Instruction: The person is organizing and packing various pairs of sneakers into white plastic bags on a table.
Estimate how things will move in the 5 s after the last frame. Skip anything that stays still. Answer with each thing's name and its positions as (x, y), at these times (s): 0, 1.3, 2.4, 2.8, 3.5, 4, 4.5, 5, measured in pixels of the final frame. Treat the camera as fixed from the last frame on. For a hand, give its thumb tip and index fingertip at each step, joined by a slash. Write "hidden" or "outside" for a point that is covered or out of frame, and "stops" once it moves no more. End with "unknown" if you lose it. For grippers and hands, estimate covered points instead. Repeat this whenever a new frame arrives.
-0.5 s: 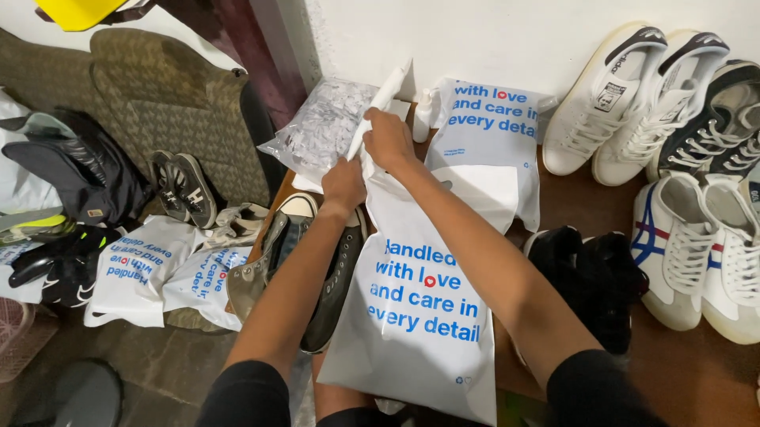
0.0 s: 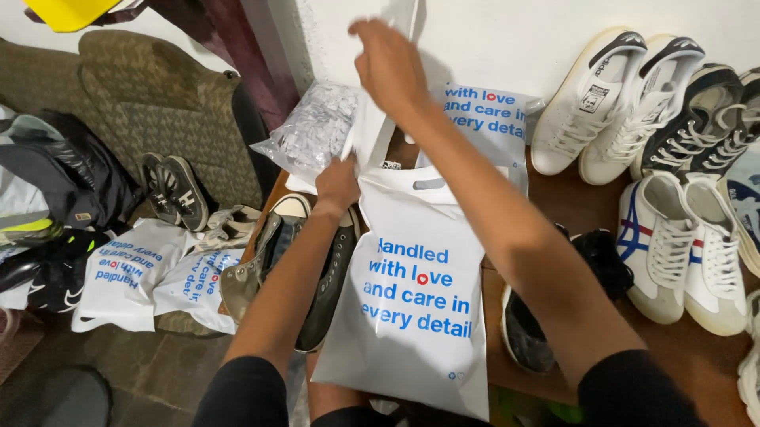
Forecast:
white plastic bag with blue lettering: (378, 107) (661, 374) (689, 387) (651, 412) outside outside outside (541, 384)
left hand: (354, 181)/(355, 156) (442, 117)/(455, 92) (633, 306)/(621, 285) (599, 355)/(596, 337) (510, 371)/(488, 343) (519, 355)/(497, 328) (500, 370)/(480, 346) (503, 306)/(489, 299)
right hand: (370, 54)/(352, 33) outside outside outside outside/(632, 426) (653, 409)/(643, 400) (639, 416)/(622, 409) (637, 344)/(629, 339)

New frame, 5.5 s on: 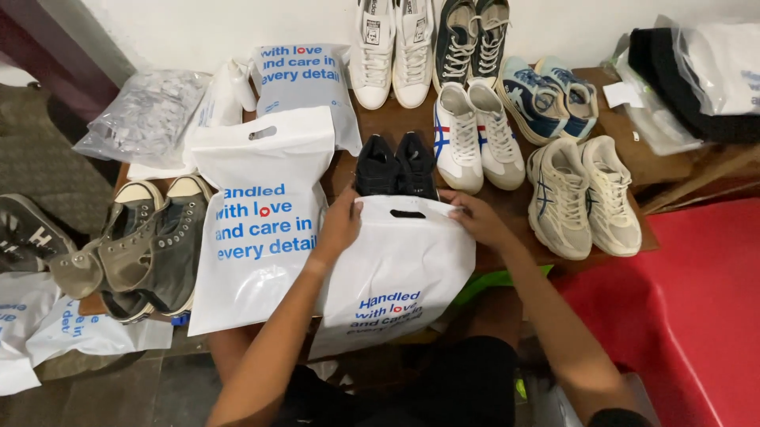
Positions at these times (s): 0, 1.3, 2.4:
white plastic bag with blue lettering: (395, 270) (410, 274) (408, 272)
pair of black sneakers: (395, 170) (409, 184) (420, 187)
left hand: (360, 200)/(362, 203) (363, 233)/(353, 233) (356, 199)/(357, 205)
right hand: (445, 212)/(446, 211) (452, 209)/(453, 213) (464, 206)/(452, 204)

